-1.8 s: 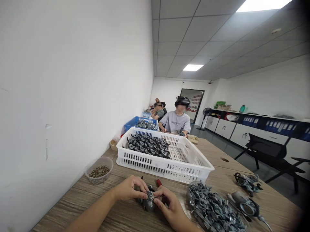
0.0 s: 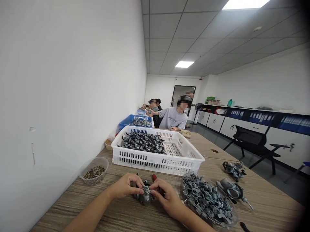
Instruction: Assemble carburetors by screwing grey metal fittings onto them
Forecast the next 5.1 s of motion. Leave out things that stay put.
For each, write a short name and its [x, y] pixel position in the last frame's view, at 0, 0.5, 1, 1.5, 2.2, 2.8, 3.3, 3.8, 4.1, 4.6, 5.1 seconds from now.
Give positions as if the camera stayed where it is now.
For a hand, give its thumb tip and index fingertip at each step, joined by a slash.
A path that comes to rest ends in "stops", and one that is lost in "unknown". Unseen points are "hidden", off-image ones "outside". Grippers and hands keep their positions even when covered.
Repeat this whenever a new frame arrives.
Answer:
right hand: [151, 190]/[150, 191] [165, 172]/[164, 170] [216, 175]/[215, 174] [209, 187]/[207, 186] [205, 187]/[207, 189] [207, 186]/[205, 185] [208, 187]/[208, 185] [208, 187]/[207, 184] [210, 186]/[208, 184] [209, 187]/[207, 185] [209, 187]/[207, 186]

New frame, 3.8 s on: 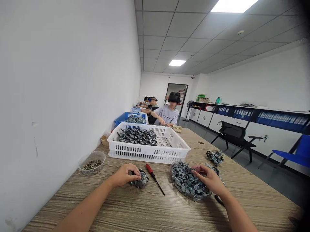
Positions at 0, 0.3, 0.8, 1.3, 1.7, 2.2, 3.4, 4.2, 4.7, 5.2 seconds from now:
right hand: [192, 170]/[191, 169] [193, 170]/[192, 168] [192, 170]/[192, 170] [192, 170]/[191, 170] [192, 170]/[191, 170] [192, 170]/[191, 170] [191, 170]/[191, 171] [231, 179]/[232, 181] [166, 166]/[166, 166] [148, 171]/[152, 167]

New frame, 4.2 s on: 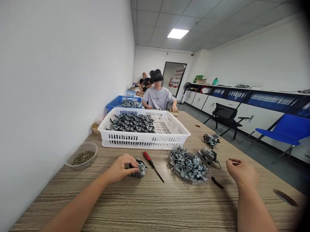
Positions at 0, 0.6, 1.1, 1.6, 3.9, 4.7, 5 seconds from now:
left hand: [139, 170]/[137, 169] [140, 170]/[138, 170] [141, 172]/[140, 171] [142, 173]/[142, 170] [143, 175]/[145, 163] [140, 170]/[138, 168] [140, 169]/[139, 165]
right hand: [228, 161]/[228, 162] [165, 154]/[165, 154] [146, 158]/[150, 154] [144, 156]/[147, 154] [86, 150]/[86, 151] [158, 175]/[155, 179] [156, 177]/[154, 180]

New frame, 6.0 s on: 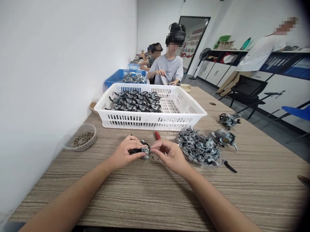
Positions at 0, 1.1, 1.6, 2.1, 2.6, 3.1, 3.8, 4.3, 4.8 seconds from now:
grey metal fitting: [146, 151] [145, 150] [146, 150] [143, 148] [142, 144] stops
small brass screw: [151, 150] [150, 151] [148, 149] [146, 146] [147, 143] [147, 144] [147, 144] [149, 145] hidden
left hand: [145, 154]/[147, 148] [143, 153]/[146, 151] [144, 154]/[148, 143] [143, 150]/[145, 144] [143, 146]/[143, 142] [143, 149]/[144, 143] [145, 150]/[145, 144] [145, 151]/[145, 143] [142, 148]/[142, 142]
right hand: [151, 149]/[151, 150] [155, 152]/[154, 156] [153, 151]/[155, 155] [150, 145]/[153, 149] [149, 143]/[156, 144] [150, 144]/[160, 142] [150, 145]/[144, 135] [152, 145]/[151, 150] [149, 144]/[146, 144]

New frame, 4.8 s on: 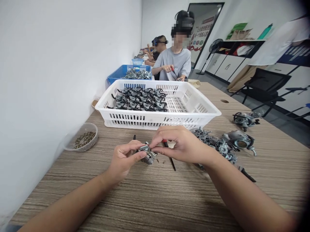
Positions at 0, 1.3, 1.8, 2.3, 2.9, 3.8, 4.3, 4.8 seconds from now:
grey metal fitting: [146, 149] [145, 150] [148, 208] outside hidden hidden hidden hidden
left hand: [146, 153]/[146, 146] [147, 157]/[146, 145] [153, 230]/[148, 196] unknown
right hand: [154, 150]/[151, 149] [156, 163]/[151, 162] [185, 180]/[181, 172] [165, 164]/[164, 158] [160, 164]/[162, 154] unknown

